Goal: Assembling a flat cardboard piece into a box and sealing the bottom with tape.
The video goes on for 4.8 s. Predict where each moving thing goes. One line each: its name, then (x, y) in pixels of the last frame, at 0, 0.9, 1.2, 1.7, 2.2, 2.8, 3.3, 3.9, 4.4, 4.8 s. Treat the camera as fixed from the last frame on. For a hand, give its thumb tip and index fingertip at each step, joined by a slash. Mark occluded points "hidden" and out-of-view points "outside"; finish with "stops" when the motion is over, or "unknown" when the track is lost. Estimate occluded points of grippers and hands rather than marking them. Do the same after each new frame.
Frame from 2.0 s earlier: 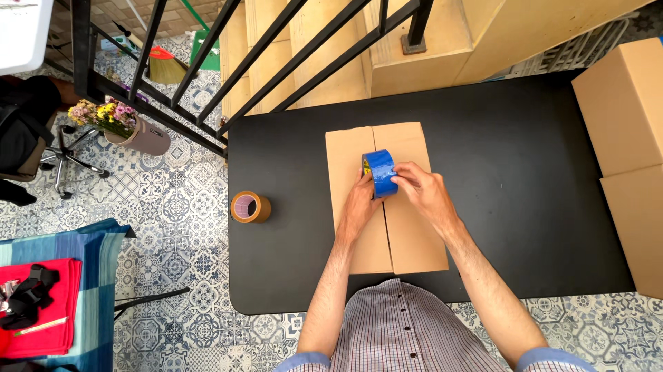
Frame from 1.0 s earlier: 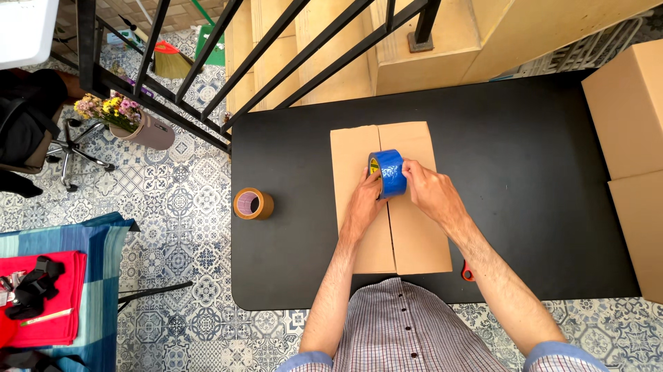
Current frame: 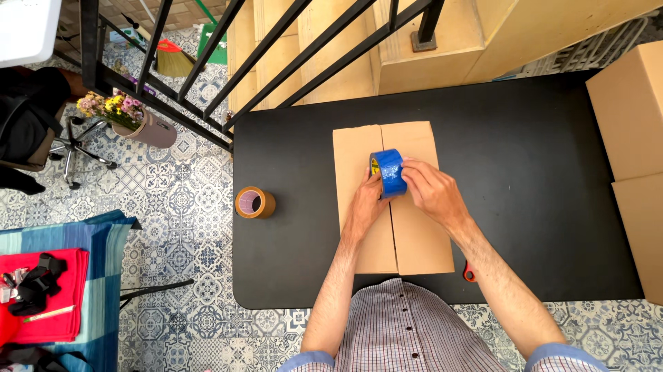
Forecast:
blue tape roll: (388, 173) (389, 172) (388, 171) (387, 163) (391, 154) (381, 146) (382, 142) (386, 152) stops
left hand: (401, 195)/(398, 179) (403, 197)/(399, 184) (407, 195)/(402, 185) (405, 187)/(397, 177) (407, 172)/(396, 174) (396, 143)/(397, 157) (390, 142)/(390, 141) (394, 149)/(395, 153) (390, 141)/(396, 152) (389, 149)/(401, 166)
right hand: (403, 176)/(401, 174) (407, 188)/(406, 188) (403, 188)/(403, 185) (403, 152)/(407, 150) (407, 139)/(409, 141) (395, 119)/(398, 121) (395, 106)/(397, 107) (408, 77)/(408, 85) (399, 82)/(401, 89) (403, 62)/(401, 69)

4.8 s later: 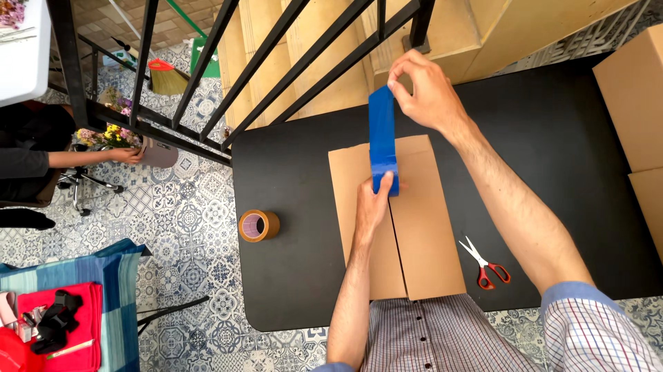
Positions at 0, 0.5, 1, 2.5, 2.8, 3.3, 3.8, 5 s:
blue tape roll: (384, 174) (386, 179) (387, 176) (389, 184) stops
left hand: (389, 172)/(404, 185) (397, 177)/(396, 180) (397, 176)/(403, 184) (402, 199)/(406, 203) stops
right hand: (396, 82)/(394, 88) (386, 103)/(381, 107) (379, 116)/(380, 121) (383, 157)/(388, 160) (387, 149)/(393, 154) (371, 122)/(372, 150) (379, 120)/(372, 151) (387, 117)/(383, 148)

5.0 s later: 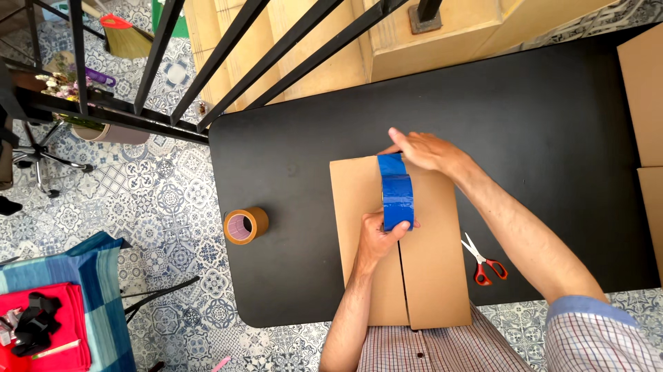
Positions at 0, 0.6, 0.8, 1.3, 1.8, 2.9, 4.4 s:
blue tape roll: (398, 203) (394, 201) (399, 195) (397, 201) (399, 208) (410, 245) (433, 291)
cardboard box: (401, 240) (401, 240) (401, 240) (399, 238) (400, 227) (394, 193) (397, 189)
left hand: (413, 220)/(414, 226) (404, 227)/(378, 211) (429, 337)/(421, 291) (427, 330)/(424, 283) (434, 313)/(422, 267) (428, 276)/(411, 245) (408, 270)/(412, 230)
right hand: (396, 125)/(387, 154) (399, 207)/(392, 208) (415, 200)/(424, 219) (391, 221)/(386, 208) (394, 218)/(388, 208) (408, 249)/(407, 249) (425, 287)/(421, 290)

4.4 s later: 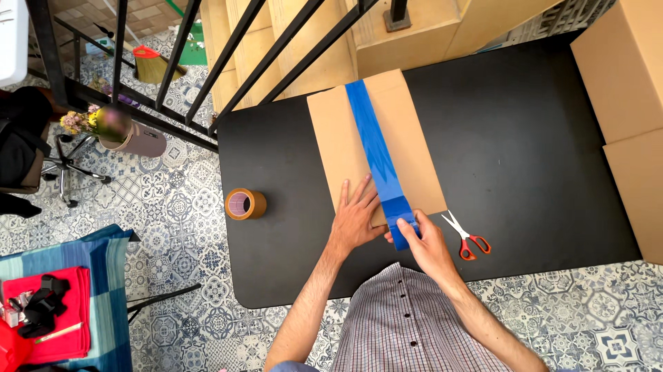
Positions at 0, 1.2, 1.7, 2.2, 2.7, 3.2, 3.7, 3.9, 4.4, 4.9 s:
blue tape roll: (402, 224) (407, 259) (410, 267) (408, 261) (404, 255) (400, 244) stops
left hand: (388, 228)/(389, 189) (389, 225)/(386, 191) (389, 224)/(387, 190) (387, 218)/(373, 186) (373, 233)/(370, 187) (402, 229)/(370, 188) (399, 227)/(369, 189) (399, 227)/(368, 188) (393, 224)/(371, 191) (392, 253)/(383, 246)
right hand: (395, 219)/(393, 226) (399, 252)/(401, 256) (401, 254)/(405, 263) (399, 251)/(403, 257) (398, 249)/(402, 252) (393, 242)/(399, 245) (391, 239)/(397, 242) (390, 237)/(397, 242) (410, 238)/(414, 228) (471, 259)/(486, 251)

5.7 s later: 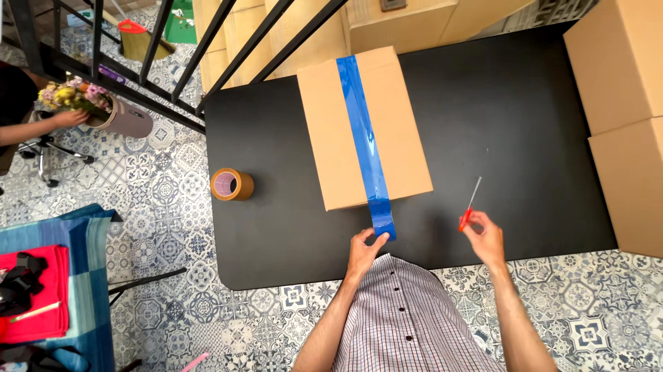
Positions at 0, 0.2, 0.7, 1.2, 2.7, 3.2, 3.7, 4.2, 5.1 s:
blue tape roll: (384, 227) (384, 228) (383, 230) (383, 232) (377, 240) (349, 247) (309, 242) stops
red-handled scissors: (469, 209) (464, 207) (434, 222) (419, 213) (411, 227) (439, 232) (447, 231) (445, 223) (445, 223)
left hand: (389, 235)/(387, 232) (390, 234)/(390, 227) (390, 235)/(388, 229) (390, 236)/(388, 230) (384, 248)/(383, 245) (356, 259)/(352, 255) (323, 250)/(317, 250) (323, 239)/(315, 241) (359, 199)/(346, 173)
right hand: (461, 225)/(465, 214) (465, 226)/(463, 206) (444, 249)/(451, 225) (430, 237)/(436, 214) (424, 250)/(429, 229) (446, 247)/(454, 245) (446, 247)/(455, 246) (421, 217)/(406, 217) (383, 219)/(380, 221)

